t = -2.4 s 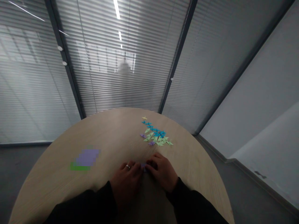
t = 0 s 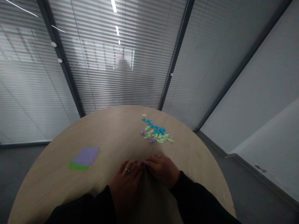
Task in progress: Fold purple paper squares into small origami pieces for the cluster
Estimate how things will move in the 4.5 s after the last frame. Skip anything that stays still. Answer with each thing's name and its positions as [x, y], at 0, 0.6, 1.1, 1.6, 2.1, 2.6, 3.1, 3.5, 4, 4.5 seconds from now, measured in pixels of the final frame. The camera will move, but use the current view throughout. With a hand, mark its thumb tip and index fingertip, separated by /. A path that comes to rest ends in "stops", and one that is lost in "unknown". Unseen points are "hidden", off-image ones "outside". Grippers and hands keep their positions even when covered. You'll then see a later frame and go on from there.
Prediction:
left hand: [141, 180]/[146, 168] [139, 180]/[145, 167] [141, 180]/[146, 170] [140, 180]/[145, 169] [141, 182]/[145, 170] [141, 183]/[146, 170] [142, 183]/[145, 169] [140, 182]/[146, 168] [140, 182]/[145, 169] [140, 163]/[142, 159]
right hand: [147, 166]/[145, 166] [147, 165]/[146, 166] [147, 166]/[146, 167] [147, 167]/[145, 168] [147, 171]/[144, 169] [146, 173]/[143, 172] [146, 173]/[143, 171] [150, 171]/[144, 167] [150, 161]/[147, 158] [147, 163]/[146, 164]

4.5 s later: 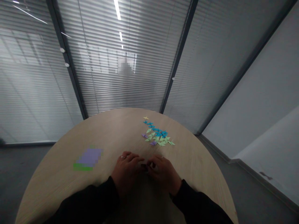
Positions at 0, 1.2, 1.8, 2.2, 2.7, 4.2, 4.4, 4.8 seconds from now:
left hand: [141, 166]/[144, 161] [140, 172]/[140, 174] [140, 170]/[138, 172] [140, 171]/[137, 172] [140, 171]/[139, 170] [138, 187]/[145, 177] stops
right hand: [148, 166]/[147, 166] [147, 172]/[146, 172] [146, 171]/[147, 174] [146, 170]/[147, 173] [147, 170]/[147, 167] [147, 170]/[146, 169] stops

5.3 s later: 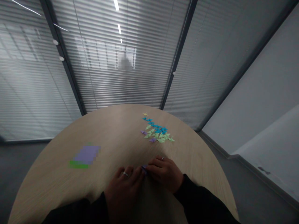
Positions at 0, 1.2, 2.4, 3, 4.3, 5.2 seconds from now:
left hand: [136, 184]/[145, 174] [137, 183]/[146, 174] [141, 167]/[144, 163] [140, 168]/[142, 165] [140, 171]/[142, 166] [141, 168]/[143, 168]
right hand: [148, 170]/[146, 170] [152, 170]/[148, 167] [148, 171]/[145, 164] [147, 173]/[147, 169] stops

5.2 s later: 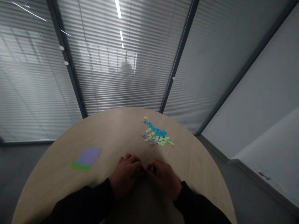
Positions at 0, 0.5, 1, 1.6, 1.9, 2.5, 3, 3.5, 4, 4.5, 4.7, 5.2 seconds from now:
small folded purple paper: [144, 171] [143, 172] [144, 171] [143, 172] [143, 172] [144, 170] [144, 169] [146, 172] [145, 171] [144, 167] [145, 165] [146, 161]
left hand: [141, 171]/[143, 171] [139, 173]/[141, 174] [140, 175]/[141, 176] [140, 171]/[140, 173] [140, 172]/[141, 174] [138, 173]/[142, 171] [139, 173]/[142, 172] [136, 184]/[144, 177] [139, 174]/[143, 173] [140, 173]/[145, 166] [143, 169]/[145, 166] [145, 167]/[147, 162]
right hand: [148, 172]/[147, 172] [147, 175]/[143, 177] [146, 174]/[145, 175] [145, 172]/[146, 173] [145, 172]/[146, 174] [147, 172]/[142, 172] [151, 184]/[143, 174] [152, 175]/[148, 169] [150, 174]/[145, 171] [149, 170]/[147, 171] [149, 169]/[147, 170] [147, 168]/[143, 165]

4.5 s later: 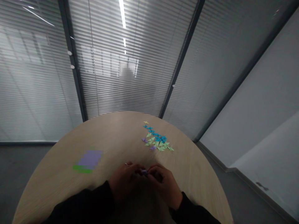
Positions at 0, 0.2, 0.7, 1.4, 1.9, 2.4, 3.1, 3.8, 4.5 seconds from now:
small folded purple paper: [144, 172] [146, 171] [147, 166] [145, 168] stops
left hand: [140, 178]/[145, 171] [144, 174]/[146, 171] [146, 172]/[147, 167] [144, 168]/[148, 165] [143, 168]/[145, 164] [145, 168]/[143, 160] [143, 167]/[143, 168] [143, 169]/[145, 167] [141, 169]/[144, 167]
right hand: [149, 175]/[147, 176] [150, 174]/[147, 175] [148, 173]/[144, 170] [148, 171]/[145, 171] [148, 170]/[145, 173] [145, 172]/[141, 173] [143, 174]/[144, 166] [147, 172]/[144, 168] [147, 169]/[145, 168]

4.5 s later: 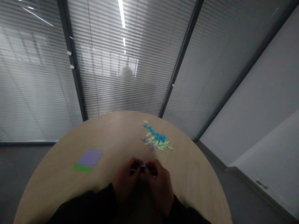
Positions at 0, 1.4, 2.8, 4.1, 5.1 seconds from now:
left hand: [141, 168]/[144, 165] [143, 170]/[145, 166] [144, 164]/[143, 164] [145, 164]/[142, 165] [141, 161]/[141, 160]

